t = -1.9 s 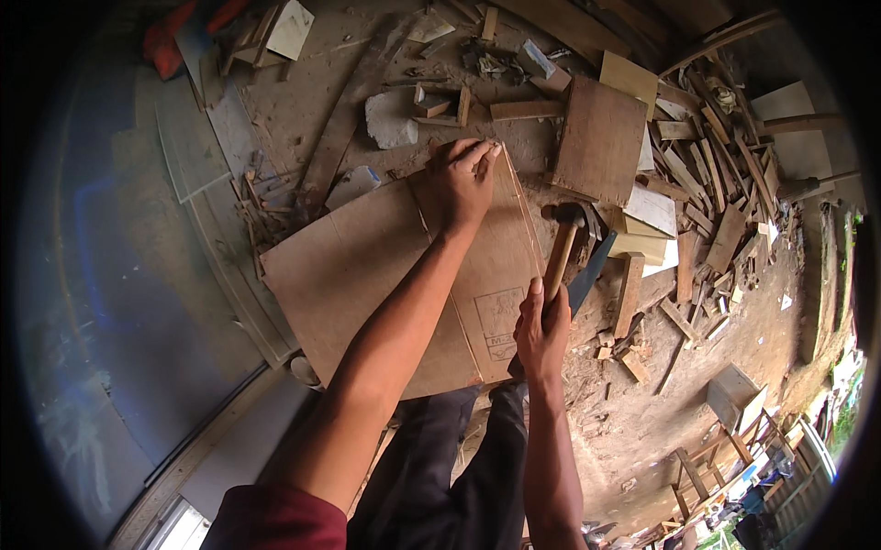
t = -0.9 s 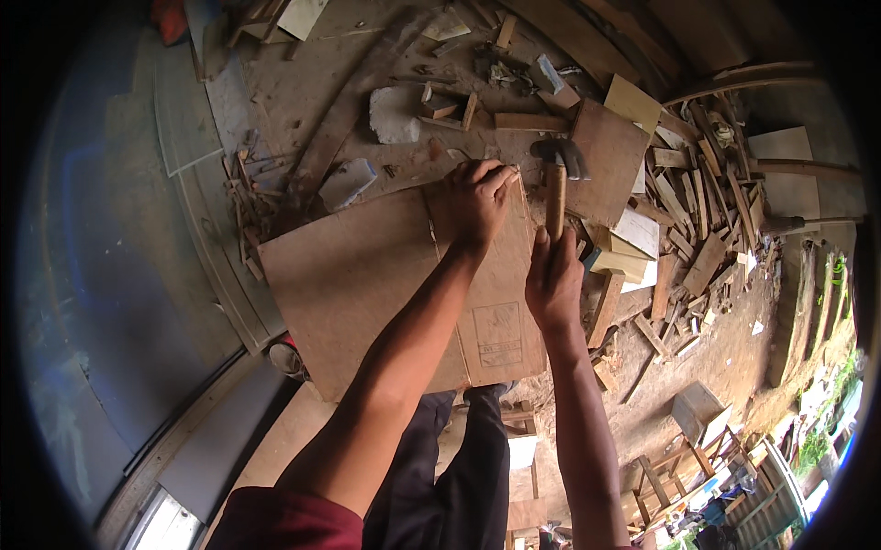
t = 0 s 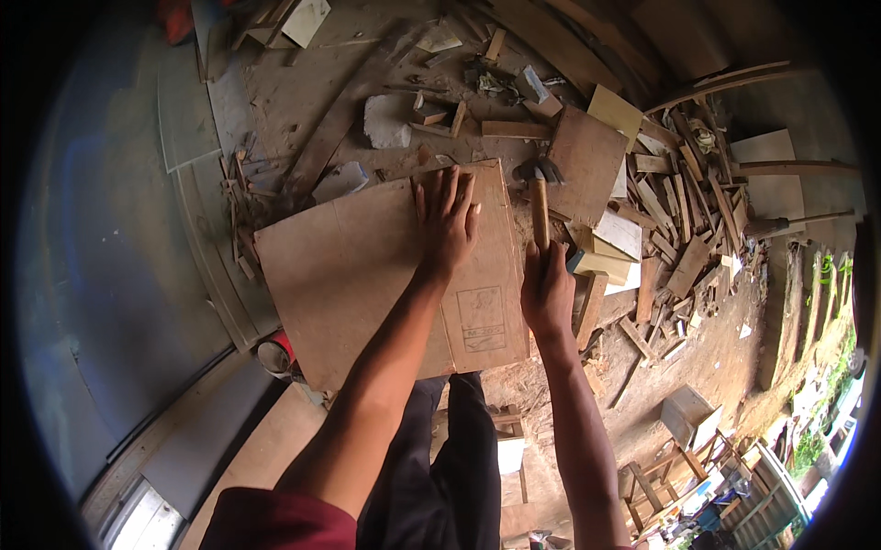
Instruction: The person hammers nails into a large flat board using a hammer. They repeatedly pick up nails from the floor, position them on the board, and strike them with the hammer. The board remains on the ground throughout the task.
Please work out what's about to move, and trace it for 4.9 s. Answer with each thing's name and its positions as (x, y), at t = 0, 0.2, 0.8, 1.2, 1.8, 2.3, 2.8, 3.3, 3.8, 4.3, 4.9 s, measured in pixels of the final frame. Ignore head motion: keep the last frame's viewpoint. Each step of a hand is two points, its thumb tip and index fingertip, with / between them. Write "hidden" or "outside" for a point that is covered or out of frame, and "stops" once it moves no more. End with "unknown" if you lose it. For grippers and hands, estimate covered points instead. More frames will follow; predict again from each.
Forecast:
claw hammer with wooden handle: (540, 210) (536, 190) (524, 196) (534, 184) (525, 196) (543, 208) (601, 267) (504, 418) (518, 405) stops
right hand: (532, 247)/(542, 247) (526, 231)/(537, 236) (529, 229)/(541, 233) (534, 227)/(546, 231) (533, 227)/(544, 217) (529, 229)/(542, 228) (577, 296)/(572, 305) (495, 420)/(489, 430) (512, 415)/(506, 426) (511, 416)/(506, 428) (506, 413)/(500, 424)

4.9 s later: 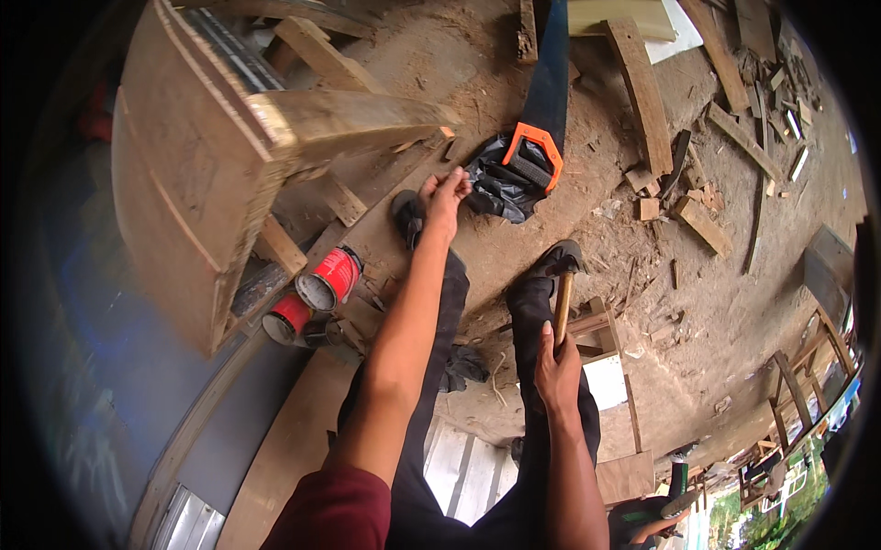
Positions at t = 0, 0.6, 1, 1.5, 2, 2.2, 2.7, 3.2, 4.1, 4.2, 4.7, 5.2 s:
claw hammer with wooden handle: (563, 302) (579, 319) (577, 314) outside outside outside outside outside outside outside (199, 20) (202, 8)
small metal nail: (467, 177) (326, 193) (153, 68) (181, 36) (174, 63) (163, 76) (164, 92) (179, 96) (183, 75) (183, 73) (193, 55) (197, 48)
left hand: (463, 170)/(461, 175) (324, 217)/(345, 189) (156, 66)/(171, 65) (183, 34)/(193, 36) (165, 69)/(180, 67) (155, 82)/(169, 79) (153, 96)/(169, 101) (171, 103)/(181, 105) (187, 86)/(187, 81) (187, 84)/(186, 78) (201, 71)/(192, 64) (206, 65)/(194, 54)
right hand: (549, 326)/(549, 348) (564, 346)/(568, 344) (557, 338)/(556, 349) outside/(314, 2) (282, 40)/(289, 29) (296, 38)/(307, 23) (262, 52)/(272, 40) (285, 48)/(291, 34) (285, 5)/outside (283, 10)/outside (179, 71)/(227, 50) (204, 49)/(227, 19)

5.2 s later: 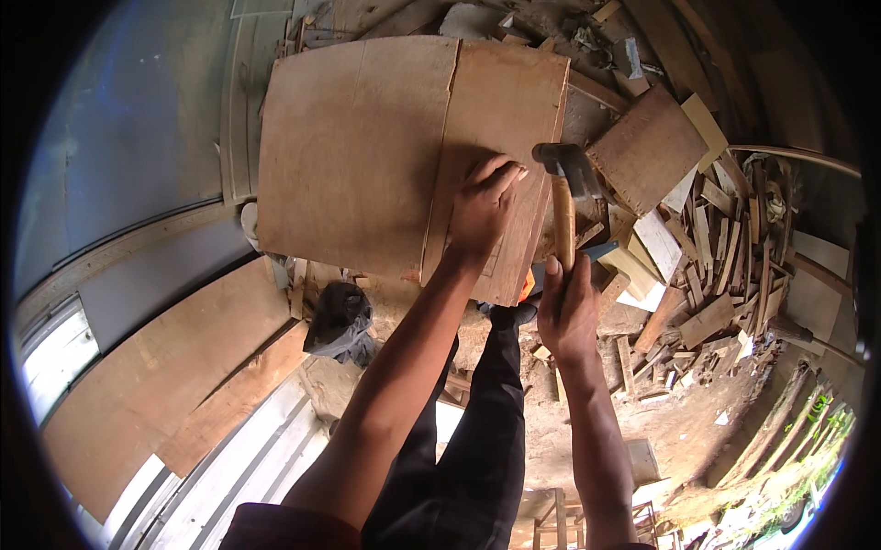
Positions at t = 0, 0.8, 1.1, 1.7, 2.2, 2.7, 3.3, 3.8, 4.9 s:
claw hammer with wooden handle: (563, 217) (562, 225) (571, 222) (575, 257) (591, 241) (546, 216) (530, 369) (524, 375) (524, 390)
left hand: (511, 176)/(518, 165) (494, 181)/(476, 142) stops
right hand: (547, 266)/(561, 269) (552, 270)/(567, 266) (558, 271)/(568, 269) (550, 275)/(560, 269) (555, 268)/(564, 262) (534, 257)/(546, 265) (517, 371)/(503, 385) (513, 383)/(503, 396) (508, 396)/(503, 411)

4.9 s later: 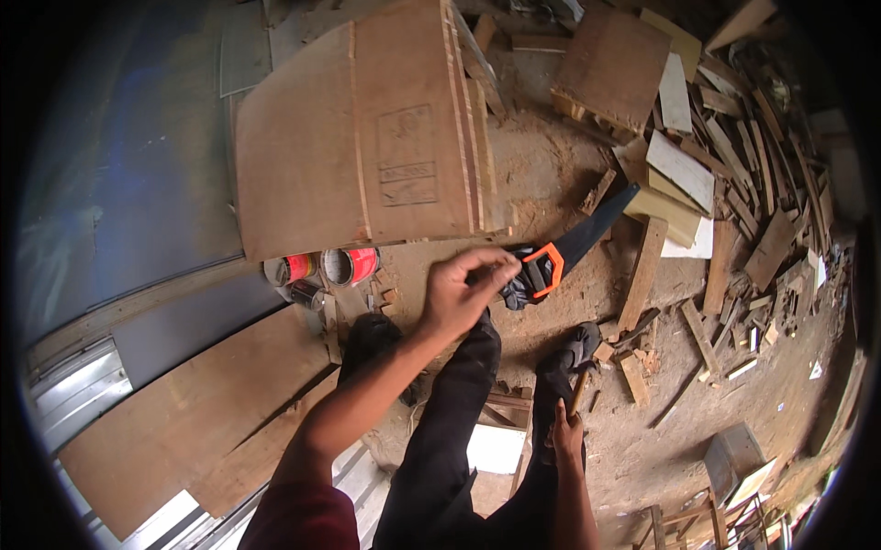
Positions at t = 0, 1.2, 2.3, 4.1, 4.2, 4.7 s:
claw hammer with wooden handle: (580, 389) (534, 240) (402, 130) (406, 118) (414, 90) (413, 109)
small metal nail: (519, 263) (393, 104) (395, 101) hidden hidden hidden
left hand: (507, 266)/(506, 254) (390, 107)/(389, 101) (394, 105)/(391, 98) (390, 138)/(369, 105) (389, 146)/(369, 111) (384, 144)/(365, 111)
right hand: (560, 400)/(559, 420) (475, 279)/(470, 305) (392, 170)/(413, 183) (407, 158)/(435, 171) (374, 148)/(412, 170) (414, 158)/(437, 178)

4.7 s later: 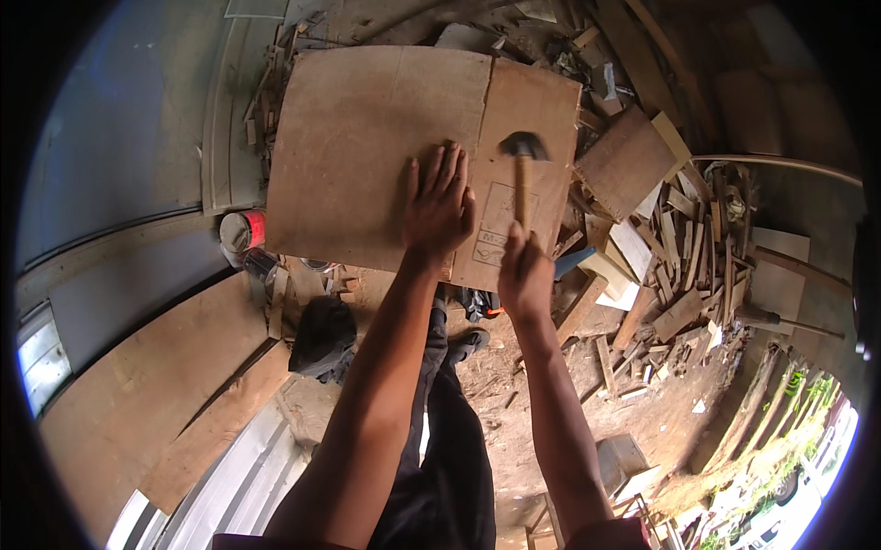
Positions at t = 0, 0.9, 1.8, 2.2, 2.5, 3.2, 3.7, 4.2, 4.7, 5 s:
claw hammer with wooden handle: (523, 188) (553, 183) (529, 442) (510, 409) (502, 393) (504, 400) (507, 322) (545, 374) (588, 182) (580, 179)
left hand: (471, 192)/(465, 153) (469, 187)/(463, 149) (541, 228)/(537, 173) (529, 219)/(528, 172) (548, 244)/(549, 195) (539, 192)/(533, 143) (527, 190)/(526, 138) (469, 182)/(438, 143) (448, 201)/(419, 161) (308, 134)/(270, 136)
right hand: (518, 236)/(518, 249) (549, 227)/(550, 248) (519, 440)/(509, 454) (498, 415)/(489, 429) (491, 402)/(482, 417) (490, 401)/(484, 417) (499, 332)/(490, 345) (532, 387)/(530, 396) (557, 222)/(565, 219) (547, 203)/(564, 203)

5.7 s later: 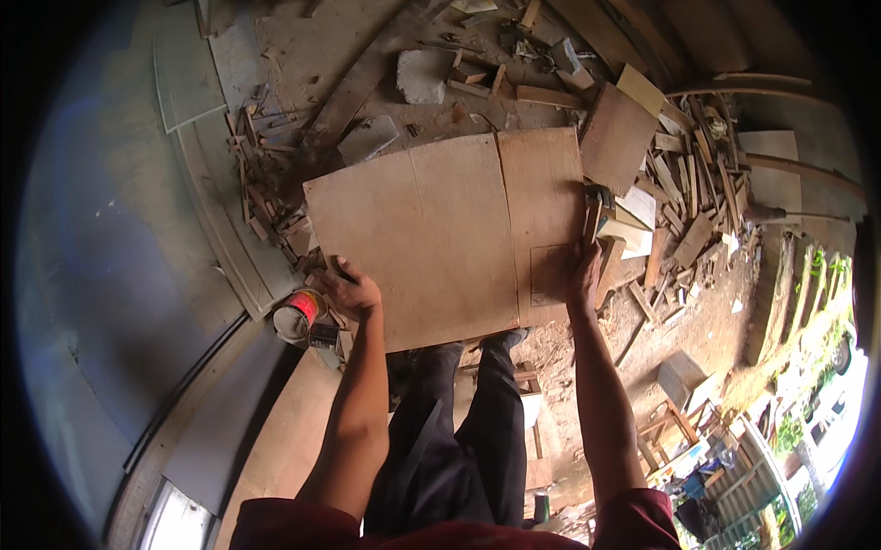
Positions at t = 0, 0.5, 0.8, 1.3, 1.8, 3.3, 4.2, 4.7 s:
claw hammer with wooden handle: (592, 223) (542, 184) (536, 171) (588, 276) (550, 311) (565, 351) (559, 363) (556, 363)
left hand: (341, 262)/(323, 273) (341, 262)/(327, 271) (338, 260)/(322, 267) (337, 253)/(325, 265) (507, 272)/(507, 245) (502, 359)/(489, 340) (511, 278)/(508, 275) (509, 273)/(505, 274)
right hand: (574, 248)/(587, 240) (531, 212)/(549, 198) (523, 206)/(540, 188) (568, 292)/(570, 292) (544, 329)/(542, 334) (559, 362)/(551, 375) (552, 368)/(550, 379) (549, 371)/(548, 379)

